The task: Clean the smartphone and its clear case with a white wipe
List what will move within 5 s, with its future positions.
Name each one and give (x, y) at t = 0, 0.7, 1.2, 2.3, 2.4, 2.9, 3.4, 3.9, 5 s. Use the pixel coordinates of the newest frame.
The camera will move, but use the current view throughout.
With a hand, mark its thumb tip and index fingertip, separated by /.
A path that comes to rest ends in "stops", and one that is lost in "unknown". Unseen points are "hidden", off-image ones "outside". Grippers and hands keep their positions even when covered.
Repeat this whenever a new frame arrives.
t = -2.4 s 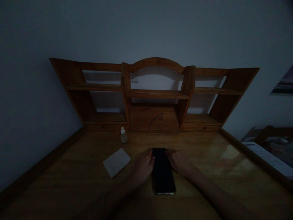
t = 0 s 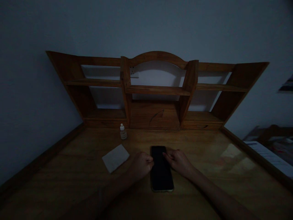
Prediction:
left hand: (150, 164)/(145, 166) (150, 164)/(147, 166) (148, 168)/(145, 168) (148, 166)/(147, 165) (148, 166)/(146, 165) (148, 166)/(145, 166) (150, 164)/(147, 166) (150, 163)/(147, 166) (150, 153)/(153, 144)
right hand: (165, 154)/(172, 162) (164, 155)/(171, 164) (164, 156)/(171, 164) (168, 153)/(169, 155) (168, 154)/(169, 156) (167, 153)/(168, 158) (167, 154)/(169, 159) (166, 154)/(168, 160) (164, 153)/(166, 157)

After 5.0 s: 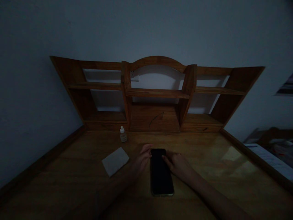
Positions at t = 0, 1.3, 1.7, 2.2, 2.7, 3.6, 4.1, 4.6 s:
black smartphone: (162, 172) (159, 167) (157, 166) (157, 165) (159, 165) (165, 162) (161, 160) (160, 162)
left hand: (150, 156)/(153, 146) (148, 148)/(149, 141) (147, 143)/(151, 148) (148, 143)/(152, 149) (148, 144)/(153, 149) (149, 144)/(156, 148) (146, 142)/(152, 147) (146, 145)/(150, 148)
right hand: (164, 156)/(166, 160) (161, 165)/(160, 155) (160, 163)/(159, 151) (160, 164)/(159, 152) (161, 160)/(158, 150) (168, 148)/(156, 162) (162, 157)/(155, 158) (160, 165)/(157, 157)

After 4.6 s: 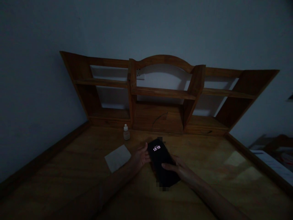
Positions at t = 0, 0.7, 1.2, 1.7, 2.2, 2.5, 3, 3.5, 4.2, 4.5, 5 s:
black smartphone: (163, 163) (164, 162) (165, 162) (162, 167) (162, 173) (161, 173) (162, 174) (163, 168) (166, 165) stops
clear phone case: hidden hidden hidden (161, 168) (161, 174) (161, 174) (161, 175) (163, 169) (166, 167) stops
left hand: (149, 144)/(153, 147) (149, 143)/(153, 147) (150, 144)/(155, 147) (151, 142)/(155, 149) (152, 145)/(152, 154) stops
right hand: (163, 166)/(160, 157) (165, 166)/(161, 159) (166, 167)/(161, 158) (164, 170)/(159, 159) (163, 176)/(158, 169) (163, 178)/(158, 168) (162, 178)/(156, 167) (165, 168)/(160, 161) (168, 166)/(163, 160) stops

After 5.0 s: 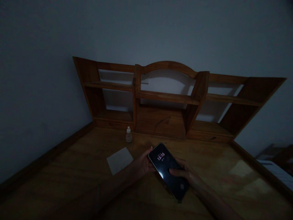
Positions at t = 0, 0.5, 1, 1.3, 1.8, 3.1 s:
black smartphone: (168, 171) (169, 171) (167, 171) (167, 170) (167, 170) (172, 165)
left hand: (153, 148)/(159, 154) (153, 148)/(159, 153) (155, 151)/(156, 149) (154, 151)/(154, 146) (154, 151)/(154, 146) (160, 155)/(162, 151)
right hand: (170, 172)/(165, 164) (171, 172)/(165, 165) (168, 169)/(163, 164) (169, 169)/(165, 153) (168, 170)/(167, 150) (173, 156)/(167, 153)

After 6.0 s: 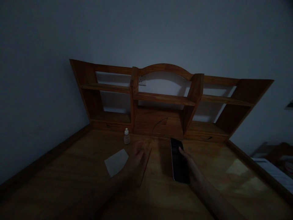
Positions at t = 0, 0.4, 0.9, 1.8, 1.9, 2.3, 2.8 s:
black smartphone: (180, 161) (180, 162) (179, 163) (176, 170) (176, 171) stops
clear phone case: (143, 164) (149, 168) (149, 171) (148, 173) stops
left hand: (146, 149)/(145, 143) (148, 152)/(146, 142) (147, 153)/(147, 143) (145, 155)/(147, 149) (145, 156)/(146, 150) (143, 156)/(144, 148) (144, 156)/(144, 148)
right hand: (180, 149)/(174, 152) (179, 150)/(175, 151) (179, 150)/(179, 152) (173, 155)/(176, 156) stops

